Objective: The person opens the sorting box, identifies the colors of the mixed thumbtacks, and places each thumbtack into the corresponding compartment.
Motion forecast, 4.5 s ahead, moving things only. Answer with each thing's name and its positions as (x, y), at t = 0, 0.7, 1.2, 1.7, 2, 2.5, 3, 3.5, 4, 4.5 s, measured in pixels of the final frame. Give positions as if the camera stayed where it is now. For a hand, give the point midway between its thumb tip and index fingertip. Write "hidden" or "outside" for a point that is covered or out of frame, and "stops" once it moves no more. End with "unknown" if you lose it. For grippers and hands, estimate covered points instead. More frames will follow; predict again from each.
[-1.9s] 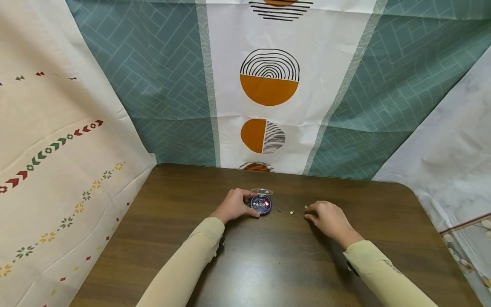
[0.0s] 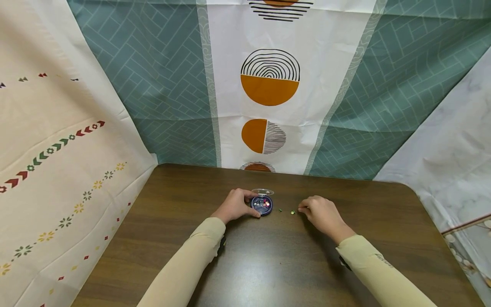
small dark thumbtack: (299, 210) (278, 205) (262, 202) (257, 200) (256, 200) (256, 199) (257, 199) hidden hidden hidden

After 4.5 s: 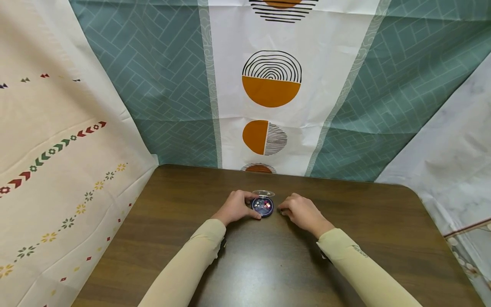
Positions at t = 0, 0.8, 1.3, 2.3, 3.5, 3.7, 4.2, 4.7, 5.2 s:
small blue thumbtack: (282, 212) (280, 213) (275, 208) (261, 207) hidden hidden hidden hidden hidden
right hand: (279, 211) (280, 214) (273, 210) (258, 211) (290, 203) (291, 210) (292, 216) stops

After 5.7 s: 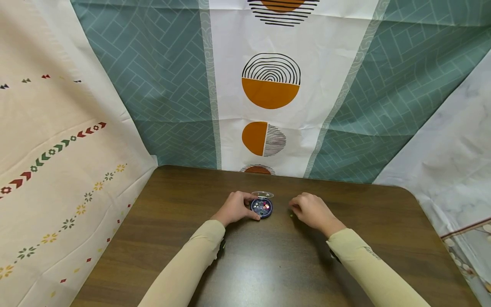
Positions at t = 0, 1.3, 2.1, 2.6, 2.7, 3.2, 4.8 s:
small shiny thumbtack: (290, 206) (261, 207) (261, 208) hidden hidden hidden hidden
right hand: (289, 209) (260, 212) (260, 213) (267, 209) (272, 208) (289, 210) (288, 218)

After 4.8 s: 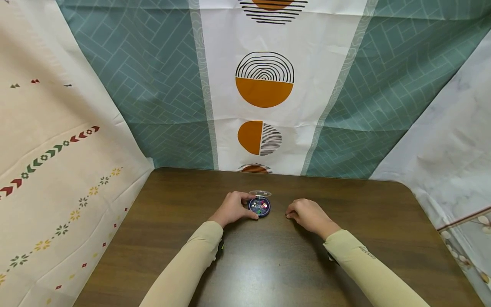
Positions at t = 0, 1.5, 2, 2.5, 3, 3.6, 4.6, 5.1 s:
green thumbtack: (287, 215) (255, 209) stops
right hand: (285, 217) (252, 212) (252, 212) (252, 212) (259, 209) (286, 197) (301, 207) (301, 209)

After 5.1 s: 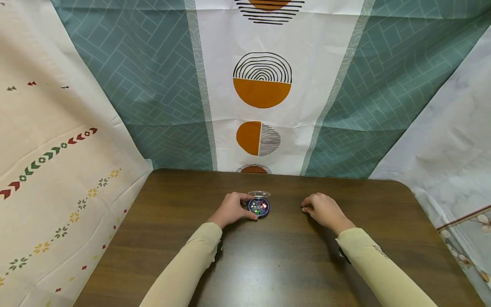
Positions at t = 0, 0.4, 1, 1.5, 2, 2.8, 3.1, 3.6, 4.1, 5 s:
green thumbtack: (303, 207) (302, 208) (301, 208) (293, 206) (273, 207) (258, 209) (258, 209) (259, 209) hidden hidden
right hand: (300, 210) (301, 210) (301, 210) (292, 209) (273, 209) (258, 213) (258, 213) (257, 213) (259, 213) (279, 204)

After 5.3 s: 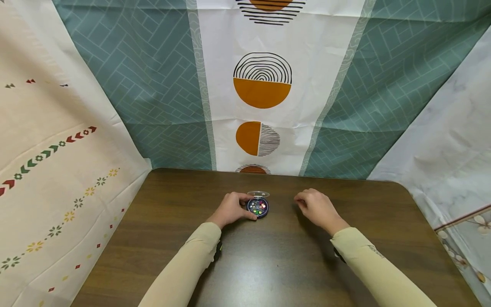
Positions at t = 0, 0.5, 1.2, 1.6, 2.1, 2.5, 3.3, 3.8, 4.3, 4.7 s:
green thumbtack: (314, 211) (314, 211) (312, 211) (312, 210) (311, 209) (307, 208) (289, 204) (262, 205) (256, 208) (255, 208)
right hand: (295, 202) (310, 207) (309, 212) (310, 212) (309, 211) (305, 210) (287, 206) (261, 208) (254, 212) (254, 212)

